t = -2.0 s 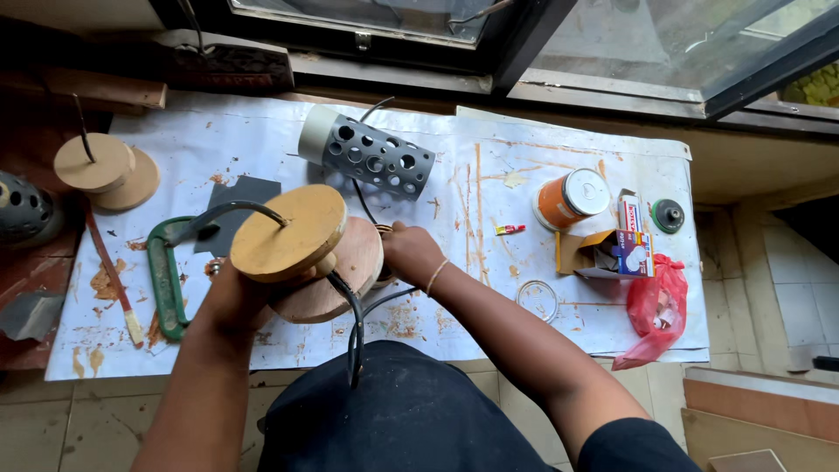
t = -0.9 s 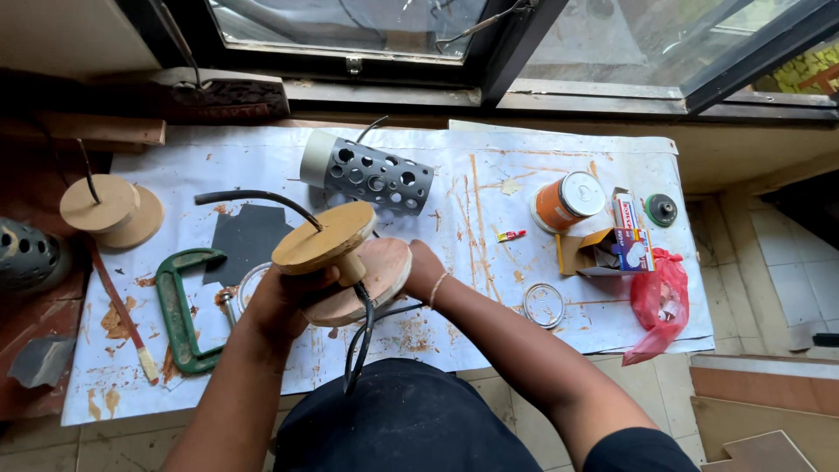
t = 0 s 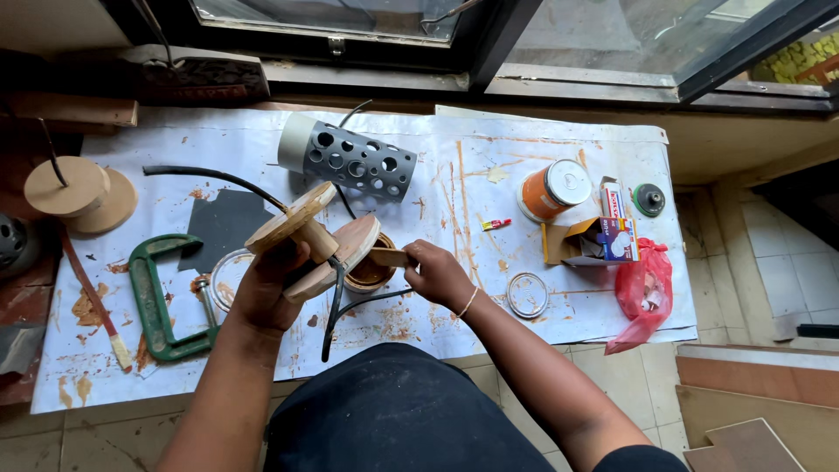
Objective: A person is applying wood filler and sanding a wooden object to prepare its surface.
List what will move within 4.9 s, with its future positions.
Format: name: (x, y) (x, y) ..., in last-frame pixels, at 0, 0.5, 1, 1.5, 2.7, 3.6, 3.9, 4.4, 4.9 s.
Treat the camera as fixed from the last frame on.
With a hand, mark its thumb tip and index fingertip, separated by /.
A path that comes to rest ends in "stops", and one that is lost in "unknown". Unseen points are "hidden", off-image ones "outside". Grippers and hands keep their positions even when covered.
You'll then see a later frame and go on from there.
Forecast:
wooden spool-shaped lamp base with black cable: (312, 240) (327, 258) (358, 269) (380, 270) (380, 274) (382, 282) (384, 283) (379, 283) (372, 283)
flat square wooden scraper: (391, 257) (437, 238) (468, 217) (480, 215) (454, 217) (462, 218) (459, 207) (463, 210) (467, 199)
left hand: (305, 241)/(316, 223) (323, 263)/(327, 248) (370, 267)/(376, 244) (378, 274)/(383, 254) (381, 286)/(383, 258) (369, 282)/(384, 261) (365, 279)/(384, 266) (363, 276)/(380, 258) (359, 291)/(362, 242)
right hand: (408, 262)/(406, 263) (451, 242)/(460, 240) (488, 225)/(494, 212) (505, 216)/(511, 196) (480, 227)/(486, 212) (489, 228)/(496, 213) (483, 218)/(490, 203) (489, 224)/(496, 210) (493, 211)/(499, 198)

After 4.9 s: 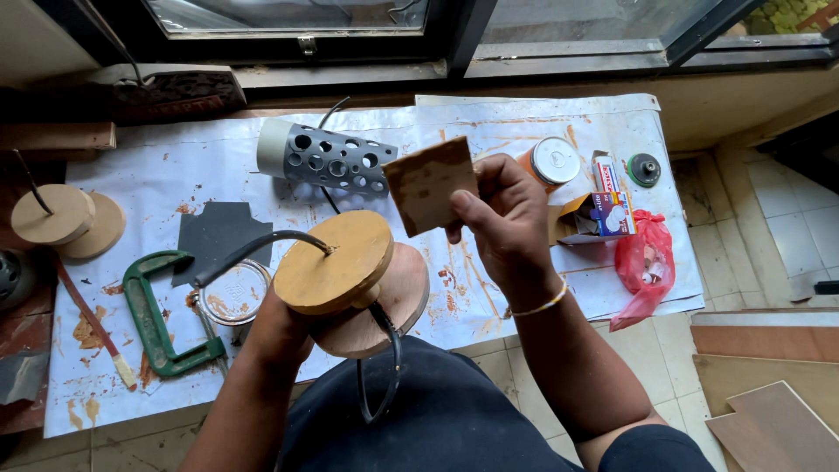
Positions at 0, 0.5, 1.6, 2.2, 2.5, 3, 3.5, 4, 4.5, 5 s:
wooden spool-shaped lamp base with black cable: (350, 281) (350, 287) (353, 295) (358, 298) (344, 296) (348, 296) (374, 314) (363, 317) (358, 298) (355, 298)
flat square wooden scraper: (431, 186) (416, 213) (386, 260) (413, 208) (455, 238) (463, 255) (421, 240) (429, 219) (450, 234) (425, 206)
left hand: (335, 290)/(337, 241) (329, 295)/(342, 244) (341, 308)/(369, 260) (357, 304)/(388, 262) (347, 320)/(363, 270) (350, 318)/(371, 271) (373, 319)/(392, 271) (327, 268)/(350, 265) (360, 315)/(377, 273) (358, 319)/(377, 280)
right hand: (458, 196)/(465, 182) (448, 223)/(456, 202) (420, 274)/(431, 249) (438, 215)/(444, 200) (456, 245)/(477, 244) (475, 256)/(485, 251) (439, 198)/(430, 180) (457, 186)/(451, 165) (456, 237)/(469, 219) (458, 215)/(466, 190)

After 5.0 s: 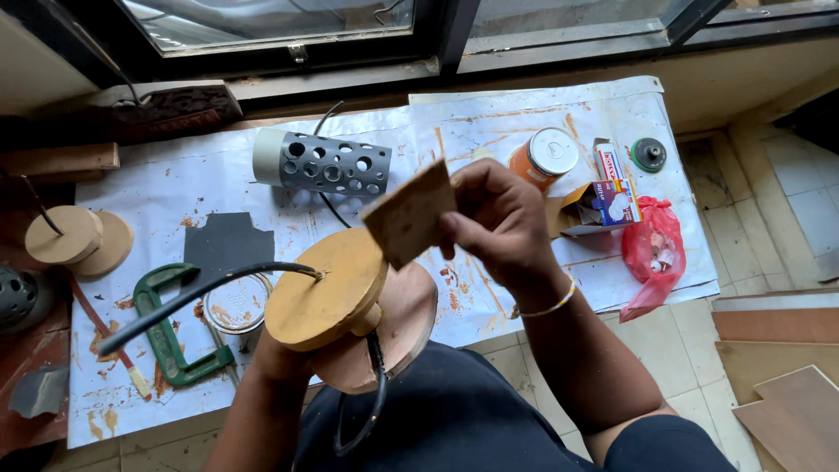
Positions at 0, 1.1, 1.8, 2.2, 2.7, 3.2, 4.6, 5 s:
wooden spool-shaped lamp base with black cable: (349, 308) (370, 311) (385, 262) (349, 257) (352, 274) (353, 283) (426, 284) (451, 289)
flat square wooden scraper: (409, 215) (423, 178) (446, 217) (478, 193) (485, 246) (427, 267) (493, 194) (526, 210)
left hand: (352, 329)/(371, 289) (380, 293)/(378, 267) (387, 280)/(379, 259) (351, 282)/(347, 243) (364, 297)/(360, 262) (359, 301)/(359, 265) (415, 296)/(418, 254) (442, 301)/(439, 262)
right hand: (443, 222)/(450, 196) (430, 205)/(431, 200) (444, 233)/(445, 233) (472, 217)/(472, 210) (501, 255)/(519, 250) (452, 264)/(463, 275) (524, 168)/(519, 150) (561, 184)/(557, 169)

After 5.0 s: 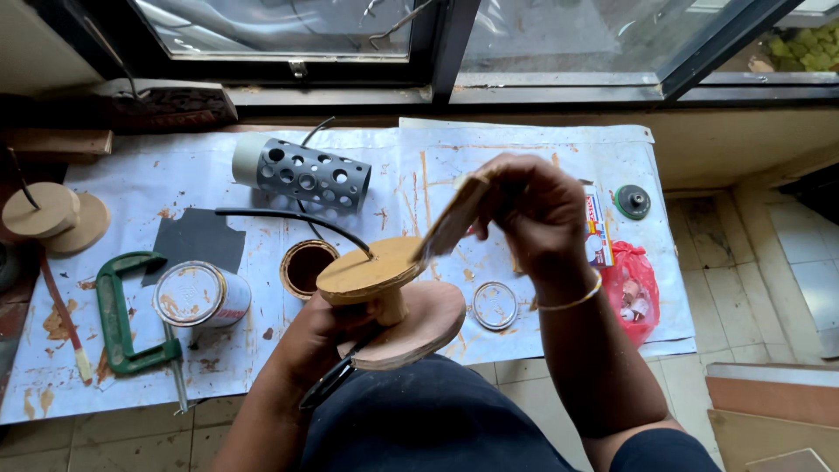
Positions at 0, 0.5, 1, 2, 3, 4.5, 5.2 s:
wooden spool-shaped lamp base with black cable: (387, 298) (406, 297) (407, 293) (390, 288) (394, 302) (401, 300) (391, 302)
flat square wooden scraper: (451, 219) (449, 246) (470, 201) (496, 236) (469, 269) (476, 245) (490, 246)
left hand: (373, 308)/(381, 270) (398, 310)/(404, 264) (398, 307)/(406, 261) (381, 302)/(390, 253) (387, 322)/(397, 285) (389, 312)/(396, 269) (379, 308)/(391, 266)
right hand: (487, 197)/(482, 181) (486, 233)/(481, 209) (510, 198)/(516, 183) (527, 255)/(528, 253) (501, 240)/(480, 244) (502, 239)/(516, 213) (517, 244)/(537, 233)

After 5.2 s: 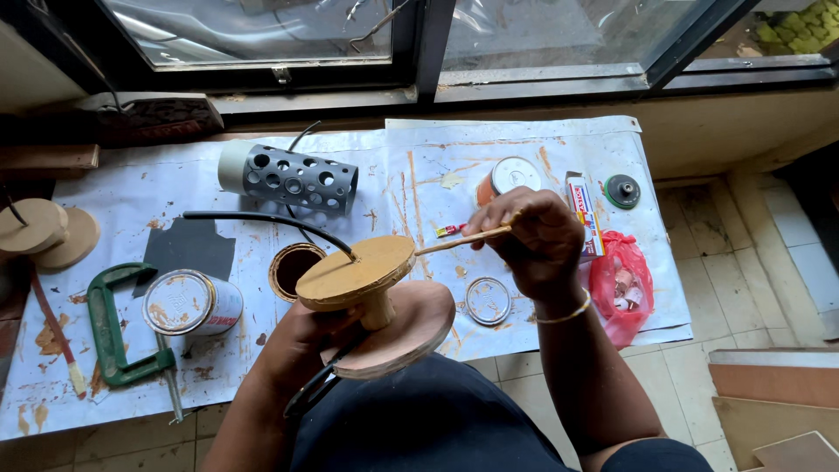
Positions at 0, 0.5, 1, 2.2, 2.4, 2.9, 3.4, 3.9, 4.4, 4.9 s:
wooden spool-shaped lamp base with black cable: (374, 302) (364, 293) (361, 293) (355, 295) (356, 294) (358, 284) (363, 289) (360, 303) (358, 292) (351, 289)
flat square wooden scraper: (464, 240) (464, 239) (438, 247) (484, 234) (480, 244) (452, 250) (438, 246) (422, 241) (464, 210) (494, 220)
left hand: (360, 308)/(373, 266) (368, 306)/(374, 281) (351, 292)/(354, 247) (356, 307)/(362, 274) (368, 311)/(354, 252) (357, 302)/(358, 272) (360, 306)/(357, 276) (352, 304)/(372, 265) (344, 306)/(351, 254) (348, 308)/(333, 311)
right hand: (490, 237)/(510, 225) (490, 247)/(503, 227) (464, 253)/(480, 235) (505, 264)/(522, 252) (516, 263)/(519, 248) (488, 267)/(468, 253) (463, 230)/(420, 226) (451, 220)/(443, 195) (493, 222)/(510, 209) (512, 202)/(520, 176)

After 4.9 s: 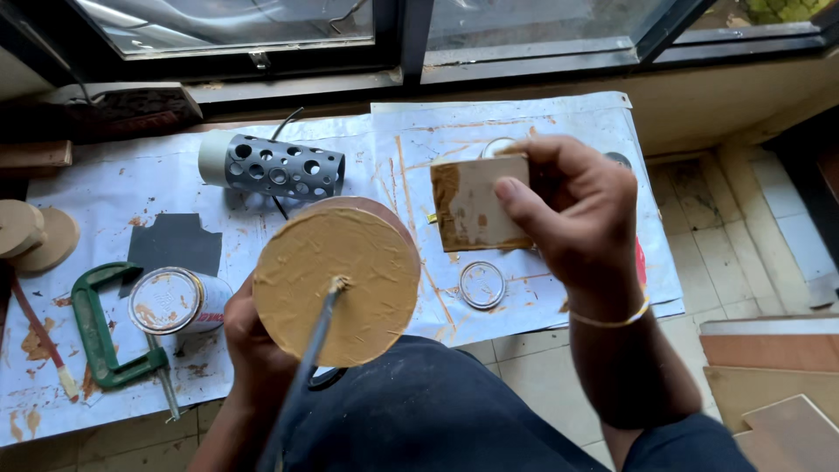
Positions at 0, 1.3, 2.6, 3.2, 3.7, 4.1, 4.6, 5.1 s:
wooden spool-shaped lamp base with black cable: (338, 281) (320, 280) (309, 295) (320, 293) (319, 301) (317, 306) (310, 319) (301, 314)
flat square wooden scraper: (482, 203) (422, 265) (412, 277) (427, 297) (420, 289) (426, 296) (448, 295) (416, 298)
left hand: (336, 300)/(321, 303) (300, 287)/(317, 278) (289, 302)/(307, 293) (296, 307)/(315, 293) (295, 318)/(317, 304) (295, 313)/(314, 309) (289, 330)/(302, 323) (274, 320)/(291, 318)
right hand: (500, 183)/(508, 156) (458, 298)/(453, 287) (456, 313)/(446, 310) (488, 331)/(465, 338) (466, 317)/(453, 317) (473, 319)/(462, 318) (486, 310)/(491, 303) (453, 313)/(446, 307)

